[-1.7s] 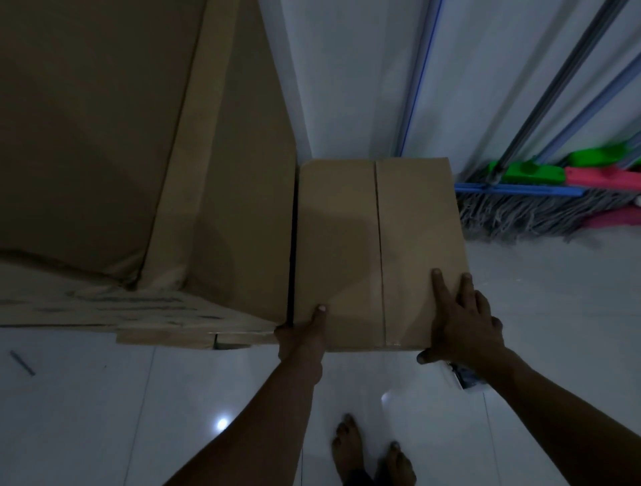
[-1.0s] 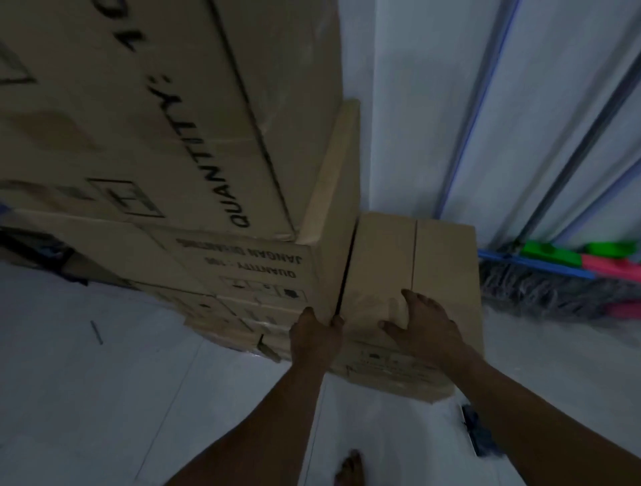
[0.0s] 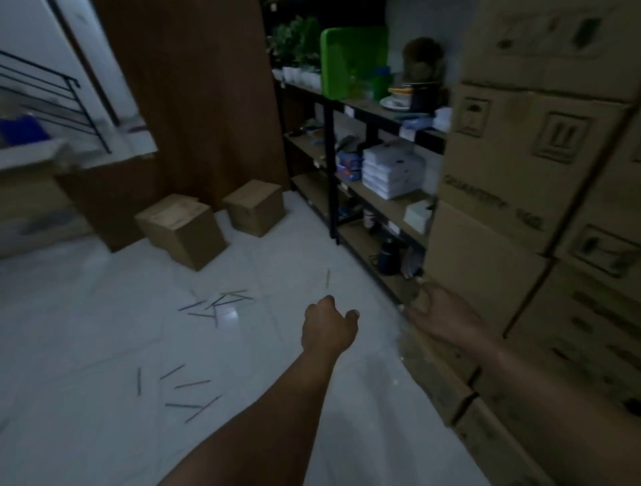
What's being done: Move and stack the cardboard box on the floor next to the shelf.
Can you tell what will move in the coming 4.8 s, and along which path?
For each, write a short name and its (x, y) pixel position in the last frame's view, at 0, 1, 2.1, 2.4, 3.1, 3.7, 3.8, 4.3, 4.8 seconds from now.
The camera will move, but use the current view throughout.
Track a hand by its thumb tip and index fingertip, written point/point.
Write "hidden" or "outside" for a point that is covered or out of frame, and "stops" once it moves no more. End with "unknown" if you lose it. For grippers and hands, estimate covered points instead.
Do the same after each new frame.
left hand: (356, 305)/(333, 303) (217, 221)/(202, 227) (237, 143)/(233, 147) (242, 136)/(237, 141) (241, 136)/(233, 141) (239, 142)/(232, 147) (239, 145)/(232, 150) (239, 171)/(235, 177) (240, 193)/(235, 200)
right hand: (396, 305)/(422, 292) (246, 213)/(266, 200) (248, 137)/(257, 136) (253, 130)/(261, 128) (247, 132)/(254, 131) (246, 139)/(250, 139) (245, 142)/(249, 143) (251, 167)/(255, 167) (255, 185)/(259, 184)

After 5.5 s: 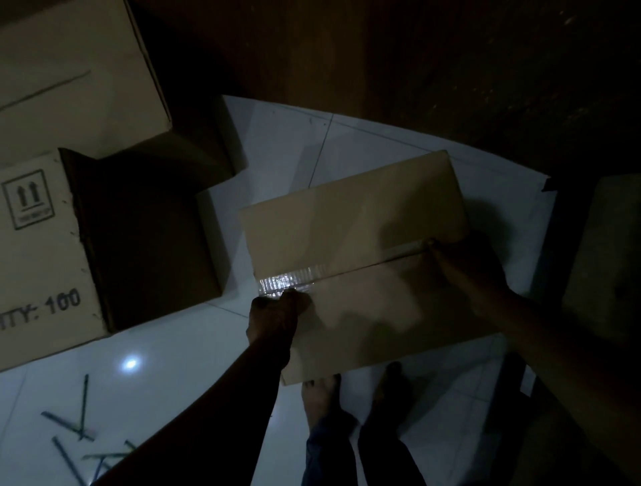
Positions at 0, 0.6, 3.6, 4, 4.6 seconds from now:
left hand: (307, 290)/(286, 305) (237, 296)/(229, 312) unknown
right hand: (427, 232)/(456, 230) (487, 244)/(512, 244) unknown

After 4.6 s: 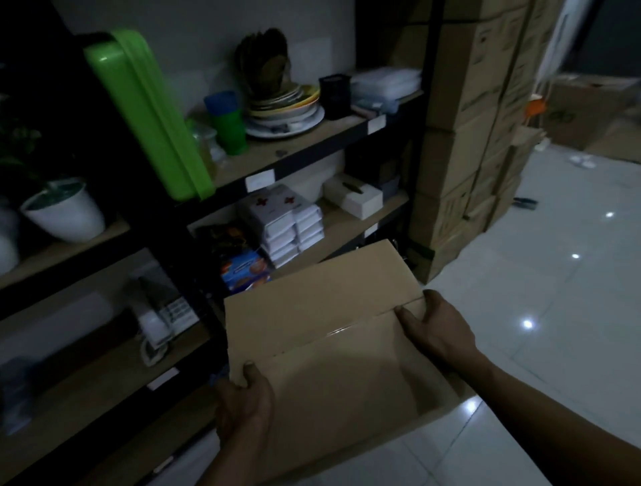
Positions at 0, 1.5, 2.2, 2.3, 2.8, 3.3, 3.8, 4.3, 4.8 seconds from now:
brown cardboard box with clear tape: (335, 356) (555, 202) (624, 137) (626, 133) outside outside (610, 78) (596, 76) (578, 78)
left hand: (241, 361)/(219, 375) (481, 179)/(464, 187) (547, 119)/(527, 127) (552, 116)/(533, 123) (579, 103)/(560, 111) (591, 67)/(572, 72) (564, 67)/(544, 76) (551, 72)/(532, 80) (545, 73)/(531, 74)
right hand: (399, 305)/(420, 291) (632, 184)/outside outside outside outside outside outside (632, 58)/(625, 62) (609, 64)/(603, 69)

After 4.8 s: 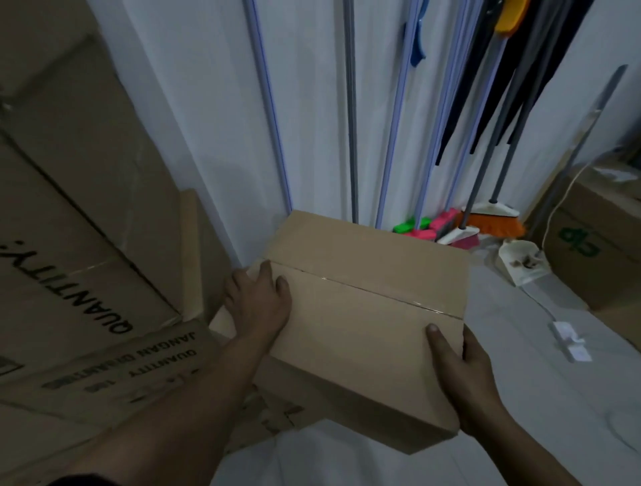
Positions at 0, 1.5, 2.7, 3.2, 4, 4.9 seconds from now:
brown cardboard box with clear tape: (353, 323) (398, 345) (335, 316) (296, 293) (288, 256) (308, 256)
left hand: (281, 278)/(265, 264) (457, 466)/(375, 377) (298, 409)/(270, 349) (236, 365)/(234, 313) (237, 322)/(222, 278) (238, 357)/(220, 345)
right hand: (435, 322)/(444, 312) (436, 294)/(440, 258) (390, 330)/(408, 281) (348, 334)/(369, 273) (335, 283)/(338, 240) (310, 296)/(312, 265)

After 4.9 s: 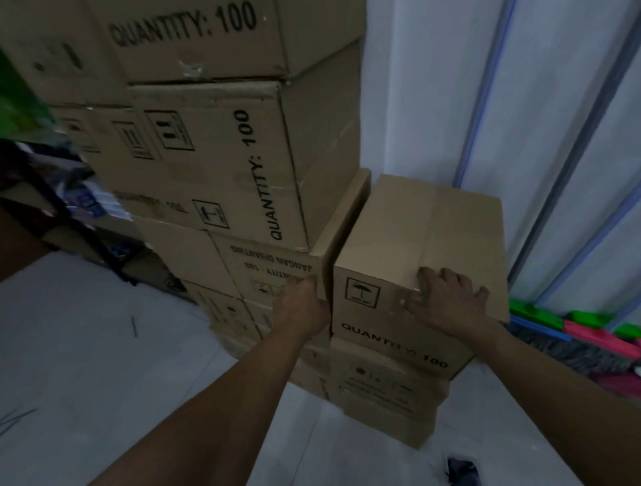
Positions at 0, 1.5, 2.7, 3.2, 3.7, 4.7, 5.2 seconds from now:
left hand: (321, 300)/(316, 285) outside outside outside outside outside outside
right hand: (400, 298)/(421, 276) outside outside outside outside outside outside

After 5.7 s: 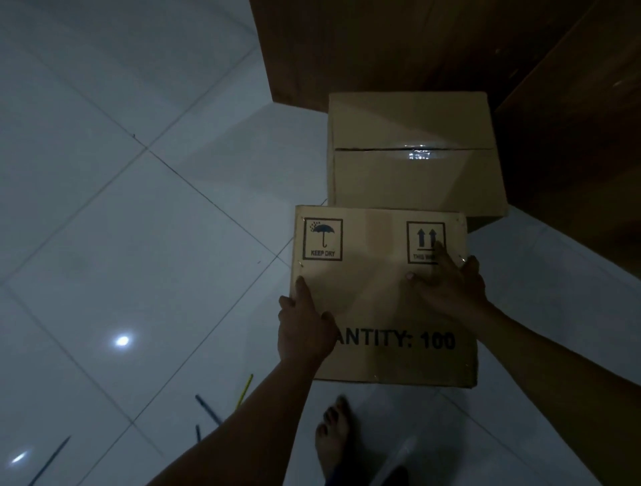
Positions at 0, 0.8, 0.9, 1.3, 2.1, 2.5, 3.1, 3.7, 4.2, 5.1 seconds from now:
cardboard box with brown tape and QUANTITY: 100 print: (383, 296) (379, 363) (378, 374) (379, 378) (433, 426) outside hidden hidden hidden hidden
left hand: (328, 311)/(297, 275) (326, 408)/(290, 383) (310, 382)/(283, 373) (302, 330)/(297, 347) (347, 485)/(335, 446) unknown
right hand: (405, 270)/(439, 240) (441, 278)/(458, 287) (442, 297)/(465, 300) (450, 316)/(465, 328) outside unknown

